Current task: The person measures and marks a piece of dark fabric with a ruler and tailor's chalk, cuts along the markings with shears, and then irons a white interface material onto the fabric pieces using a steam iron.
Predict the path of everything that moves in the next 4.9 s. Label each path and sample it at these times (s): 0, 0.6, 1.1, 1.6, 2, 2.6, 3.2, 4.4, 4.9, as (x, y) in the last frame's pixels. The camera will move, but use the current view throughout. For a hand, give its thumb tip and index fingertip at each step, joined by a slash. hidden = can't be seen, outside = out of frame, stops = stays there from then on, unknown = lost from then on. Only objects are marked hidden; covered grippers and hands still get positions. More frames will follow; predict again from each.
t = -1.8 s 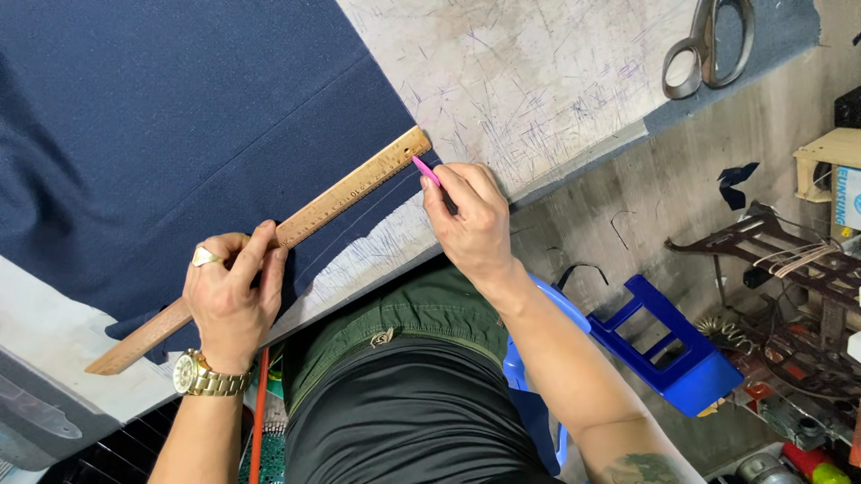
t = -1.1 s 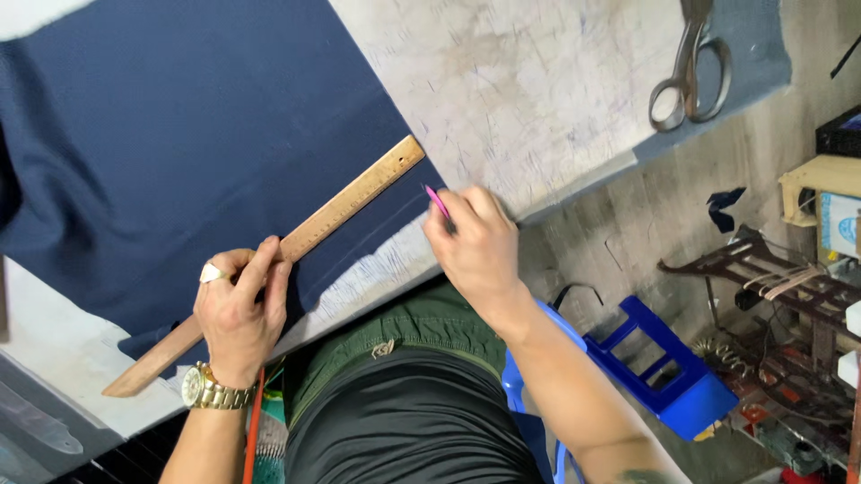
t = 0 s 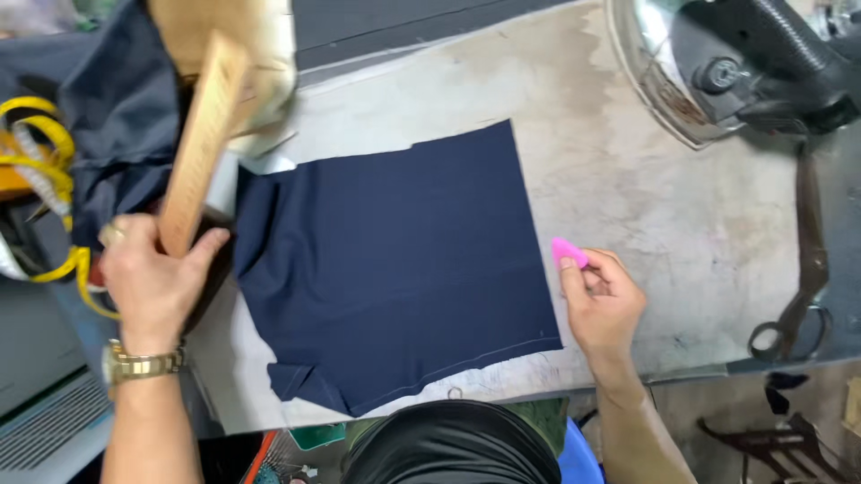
wooden ruler: (178, 229) (206, 370) (186, 277) (191, 383) (297, 232) (336, 179) (330, 181) (323, 180) (462, 246)
pink tailor's chalk: (568, 253) (579, 295) (587, 274) (564, 269) (548, 242) (534, 194) (520, 152) (519, 166) (607, 277)
brown rectangular weight block: hidden (183, 275) (200, 244) (206, 352) hidden hidden hidden hidden (232, 361)
brown rectangular weight block: (204, 280) (219, 334) (230, 371) stops
left hand: (226, 235)/(164, 245) (241, 357)/(190, 361) (235, 279)/(178, 269) (233, 377)/(183, 386) (329, 224)/(318, 195) (370, 176)/(367, 154) (371, 176)/(365, 155) (371, 166)/(364, 148) (491, 308)/(481, 291)
right hand: (569, 259)/(565, 257) (576, 302)/(576, 295) (583, 283)/(588, 276) (560, 275)/(564, 265) (544, 247)/(543, 235) (533, 202)/(531, 186) (519, 159)/(518, 138) (515, 169)/(509, 159) (604, 281)/(603, 280)

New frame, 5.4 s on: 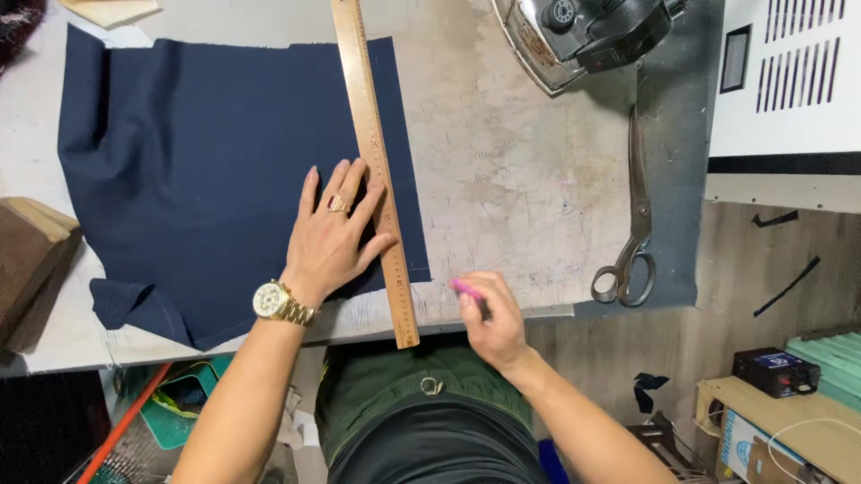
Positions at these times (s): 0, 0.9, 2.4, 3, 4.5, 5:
wooden ruler: (374, 161) (380, 162) (381, 171) (382, 170) (372, 144) (374, 142)
pink tailor's chalk: (465, 289) (423, 326) (422, 325) (422, 325) (382, 41) (380, 43)
left hand: (393, 228)/(381, 183) (401, 225)/(386, 168) (402, 225)/(386, 170) (401, 224)/(386, 170) (398, 252)/(379, 167) (395, 252)/(380, 168)
right hand: (459, 292)/(452, 288) (417, 328)/(420, 324) (415, 329)/(420, 326) (415, 329)/(419, 325) (378, 34)/(376, 37) (376, 40)/(382, 57)

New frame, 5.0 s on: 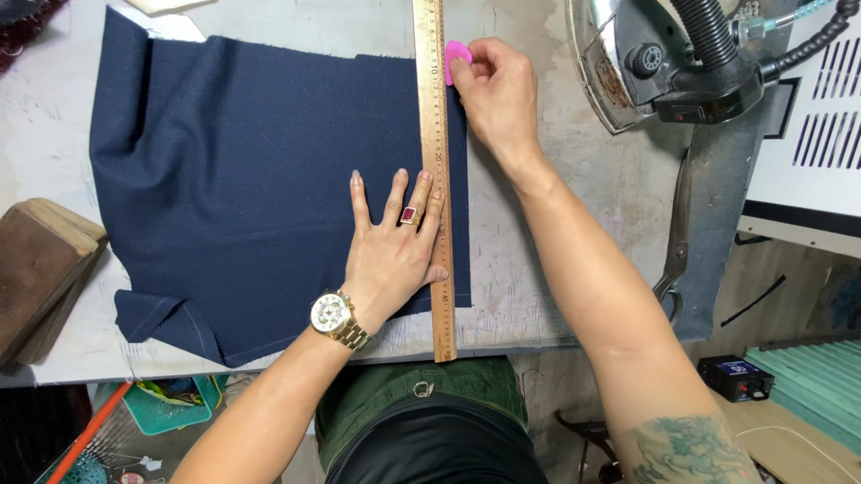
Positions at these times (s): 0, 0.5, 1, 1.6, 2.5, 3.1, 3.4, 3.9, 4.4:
wooden ruler: (436, 161) (439, 177) (448, 197) (426, 234) hidden hidden hidden outside outside
pink tailor's chalk: (456, 59) (459, 178) (463, 308) (532, 299) (623, 288) stops
navy fabric piece with white interfacing: (280, 191) (280, 191) (280, 191) (280, 191) (280, 191) (295, 208) (299, 209) (301, 200) (324, 248)
left hand: (443, 274)/(441, 190) (447, 277)/(441, 193) (449, 278)/(444, 190) (429, 271)/(396, 268) (28, 212)/(36, 248) (235, 82)/(234, 49) (236, 89)/(231, 52) (212, 117)/(203, 99) (187, 232)/(173, 214)
right hand: (454, 56)/(459, 76) (457, 186)/(457, 182) (456, 318)/(455, 314) (605, 267)/(619, 254) (507, 324)/(515, 307) (487, 331)/(508, 342) (493, 338)/(524, 368) (489, 367)/(519, 373) (421, 140)/(419, 116)

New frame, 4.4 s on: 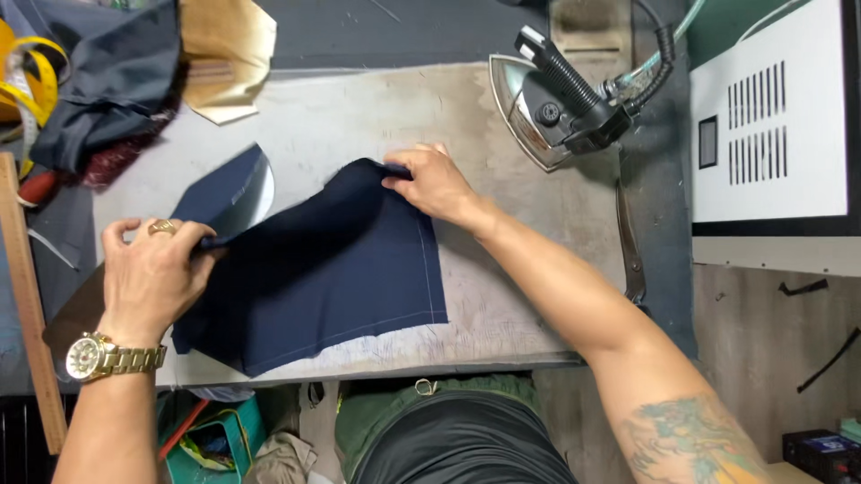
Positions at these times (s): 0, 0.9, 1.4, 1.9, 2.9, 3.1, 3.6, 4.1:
navy fabric piece with white interfacing: (316, 269) (287, 225) (287, 252) (289, 246) (285, 237) stops
steam iron: (558, 110) (558, 110) (547, 103) (519, 156) stops
left hand: (217, 251)/(209, 238) (216, 328)/(251, 292) (347, 262)/(343, 240) (351, 202)/(347, 179) (385, 221)/(393, 224) (399, 219)/(393, 226) (380, 224)/(373, 234) (385, 212)/(390, 208)
right hand: (383, 183)/(382, 168) (423, 270)/(403, 270) (546, 80)/(558, 64) (483, 199)/(482, 180) (401, 267)/(403, 246) (389, 271)/(388, 255) (381, 255)/(384, 241) (382, 259)/(386, 243)

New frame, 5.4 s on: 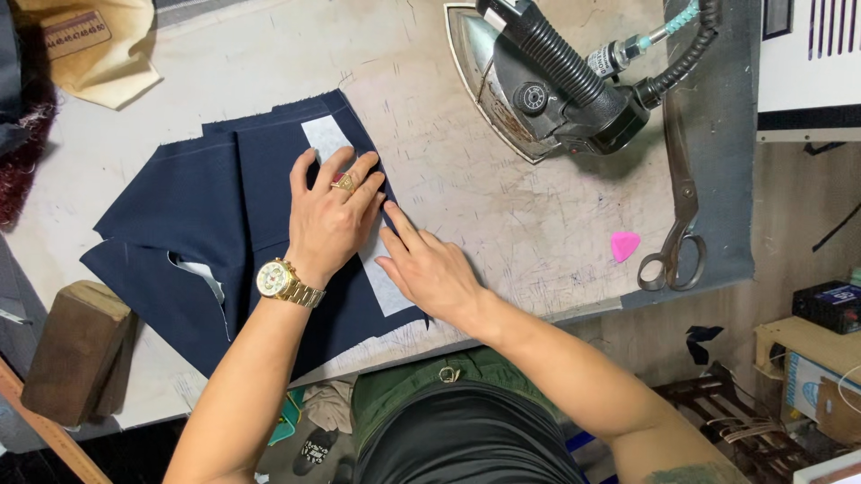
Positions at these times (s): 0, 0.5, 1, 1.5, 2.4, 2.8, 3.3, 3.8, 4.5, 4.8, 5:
steam iron: (543, 87) (543, 87) (543, 87) (543, 87) (543, 87) (509, 172) (449, 213) (429, 210) stops
brown rectangular weight block: (75, 352) (75, 352) (75, 352) (75, 352) (75, 352) (75, 352) (75, 352) (75, 352) (84, 344) (244, 258) (318, 229)
left hand: (380, 190)/(383, 175) (382, 188)/(379, 169) (382, 187)/(377, 163) (383, 187)/(376, 163) (380, 192)/(369, 169) (379, 189)/(372, 162) (378, 191)/(362, 138) (378, 192)/(353, 133) (128, 344)/(55, 330) (297, 271)/(223, 232) (367, 240)/(349, 193)
right hand: (379, 256)/(384, 228) (379, 253)/(388, 227) (380, 254)/(389, 228) (381, 255)/(389, 227) (536, 91)/(565, 56) (527, 232)/(516, 178) (420, 205)/(439, 174) (396, 211)/(416, 172) (400, 194)/(431, 166) (401, 196)/(432, 172) (394, 196)/(424, 169)

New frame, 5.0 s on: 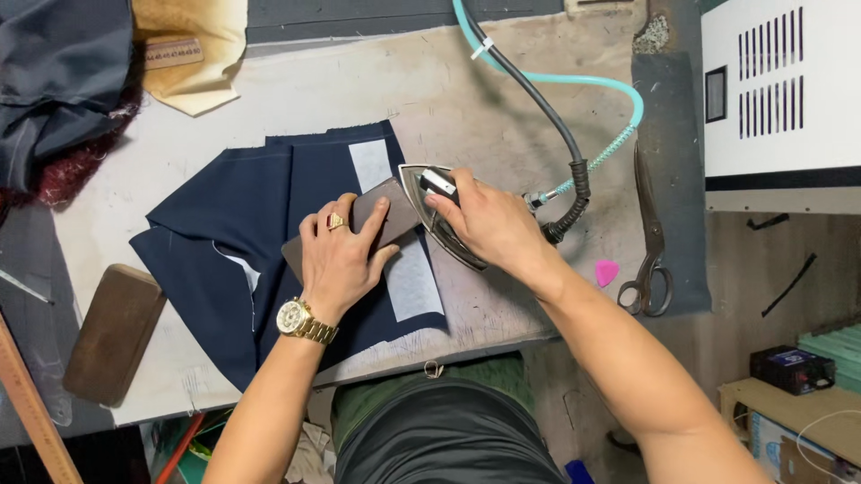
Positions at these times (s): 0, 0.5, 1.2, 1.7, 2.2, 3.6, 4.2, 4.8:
navy fabric piece with white interfacing: (292, 253) (292, 253) (301, 242) (298, 237) (303, 234) (292, 241) (298, 247) (298, 247)
steam iron: (455, 215) (462, 211) (462, 201) (459, 195) (458, 190) (437, 167) (428, 156) (431, 140)
brown rectangular weight block: (114, 335) (114, 335) (114, 335) (114, 335) (114, 335) (114, 335) (122, 318) (268, 155)
left hand: (393, 245)/(385, 201) (376, 173)/(360, 154) (391, 146)/(381, 150) (392, 143)/(382, 142) (386, 129)/(384, 130) (376, 97)/(369, 104) (159, 334)/(103, 305) (271, 199)/(240, 125)
right hand: (432, 200)/(453, 185) (434, 200)/(452, 182) (434, 204)/(454, 180) (431, 199)/(449, 174) (429, 192)/(448, 170) (408, 148)/(429, 130) (405, 131)/(431, 127) (406, 109)/(429, 99)

